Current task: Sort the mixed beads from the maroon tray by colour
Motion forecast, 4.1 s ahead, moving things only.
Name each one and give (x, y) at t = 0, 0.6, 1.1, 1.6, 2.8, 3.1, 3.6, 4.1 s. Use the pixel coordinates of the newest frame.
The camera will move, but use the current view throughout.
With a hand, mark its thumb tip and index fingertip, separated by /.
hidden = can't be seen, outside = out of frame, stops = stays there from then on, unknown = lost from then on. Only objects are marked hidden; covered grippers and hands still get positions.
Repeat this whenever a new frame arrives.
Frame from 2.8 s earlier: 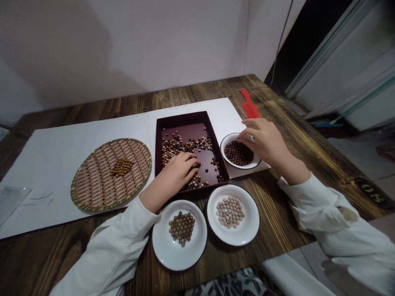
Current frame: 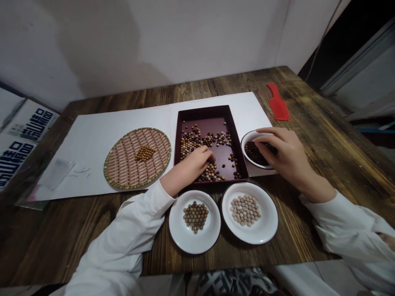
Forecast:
dark brown bead: hidden (215, 162) (222, 172) (223, 173) (256, 137) (251, 138) (251, 138) hidden
left hand: (206, 161)/(215, 162) (214, 163)/(218, 157) (222, 174)/(222, 164) (223, 175)/(219, 167) (224, 173)/(220, 169) (223, 173)/(220, 169) (223, 173)/(220, 169) (222, 168)/(220, 161)
right hand: (258, 145)/(254, 143) (254, 149)/(250, 147) (229, 175)/(226, 172) (226, 173)/(225, 172) (258, 137)/(259, 138) (252, 137)/(253, 137) (253, 136)/(255, 137) (264, 132)/(263, 131)

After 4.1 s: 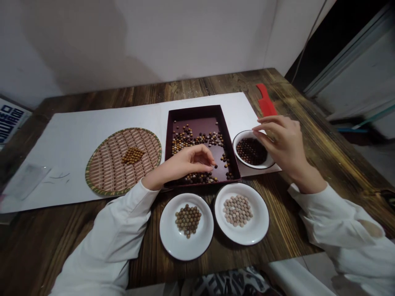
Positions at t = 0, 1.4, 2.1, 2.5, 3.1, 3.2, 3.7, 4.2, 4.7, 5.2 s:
dark brown bead: (214, 167) (212, 173) (245, 139) (241, 140) hidden hidden hidden hidden hidden hidden
left hand: (214, 170)/(212, 163) (212, 174)/(213, 162) (213, 172)/(214, 164) (213, 173)/(215, 164) (214, 172)/(214, 165) (214, 171)/(214, 165) (215, 170)/(214, 165) (214, 169)/(215, 165) (215, 167)/(215, 164) (212, 171)/(218, 167)
right hand: (255, 132)/(253, 132) (215, 173)/(214, 171) (247, 138)/(247, 138) (243, 137)/(242, 139) (250, 136)/(251, 138) (251, 141)/(252, 140) (252, 144)/(252, 144) (244, 137)/(244, 140) (248, 138)/(245, 140) (248, 140)/(244, 139)

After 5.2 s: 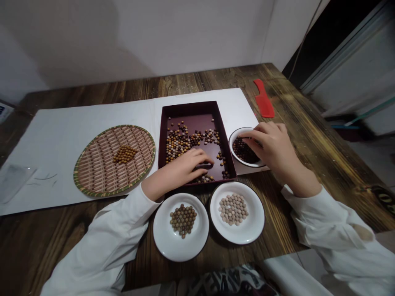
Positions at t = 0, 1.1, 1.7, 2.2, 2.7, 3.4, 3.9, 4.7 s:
olive tan bead: hidden hidden hidden (209, 173) (211, 179) (198, 226) (201, 230) hidden
left hand: (208, 170)/(214, 166) (207, 172)/(209, 173) (206, 171)/(207, 172) (211, 173)/(209, 170) (212, 181)/(206, 173) (209, 170)/(201, 163) (210, 172)/(201, 164) (209, 176)/(203, 169)
right hand: (245, 138)/(241, 137) (235, 148)/(231, 145) (234, 150)/(229, 148) (226, 163)/(221, 160) (213, 177)/(212, 176) (202, 224)/(201, 225) (202, 229)/(202, 226) (207, 211)/(203, 211)

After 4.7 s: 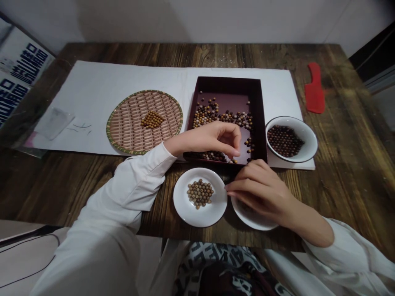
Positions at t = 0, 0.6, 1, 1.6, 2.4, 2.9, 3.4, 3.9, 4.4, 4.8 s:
olive tan bead: (238, 155) (238, 161) (239, 166) (219, 202) (219, 201) hidden hidden hidden hidden hidden
left hand: (240, 156)/(236, 148) (238, 162)/(250, 141) (240, 160)/(249, 143) (240, 156)/(244, 145) (241, 157)/(245, 146) (243, 151)/(246, 145) (239, 161)/(256, 142) (239, 160)/(256, 144) (241, 163)/(240, 160) (244, 162)/(241, 159)
right hand: (231, 190)/(227, 189) (242, 164)/(240, 158) (243, 170)/(239, 166) (223, 202)/(220, 200) (223, 202)/(221, 199) (237, 182)/(233, 181) (239, 162)/(237, 157) (239, 159)/(237, 158) (242, 160)/(240, 158) (248, 161)/(246, 150)

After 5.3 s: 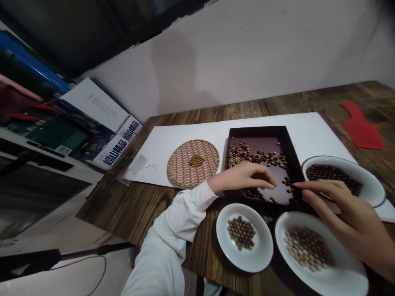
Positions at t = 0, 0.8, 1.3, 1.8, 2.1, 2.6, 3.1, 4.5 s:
golden yellow bead: (275, 187) (188, 158) (187, 162) (196, 166) (197, 166) (197, 166) hidden hidden
left hand: (279, 189)/(274, 187) (187, 159)/(188, 160) (186, 162)/(187, 163) (195, 166)/(193, 167) (196, 167)/(195, 168) (196, 167)/(195, 167) (202, 163)/(201, 164) (245, 172)/(243, 174)
right hand: (302, 196)/(295, 187) (299, 198)/(290, 190) (297, 202)/(289, 195) (299, 203)/(289, 196) (299, 202)/(289, 196) (298, 203)/(289, 196) (296, 202)/(289, 197) (293, 201)/(285, 200)

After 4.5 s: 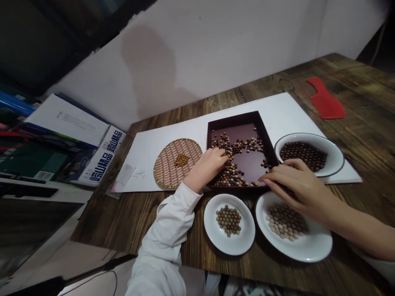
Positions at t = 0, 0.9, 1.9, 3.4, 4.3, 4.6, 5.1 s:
golden yellow bead: hidden hidden (230, 157) (183, 164) (171, 167) stops
left hand: (226, 163)/(226, 164) (228, 164)/(229, 165) (226, 160)/(225, 161) (181, 165)/(182, 166) (170, 167)/(170, 168) stops

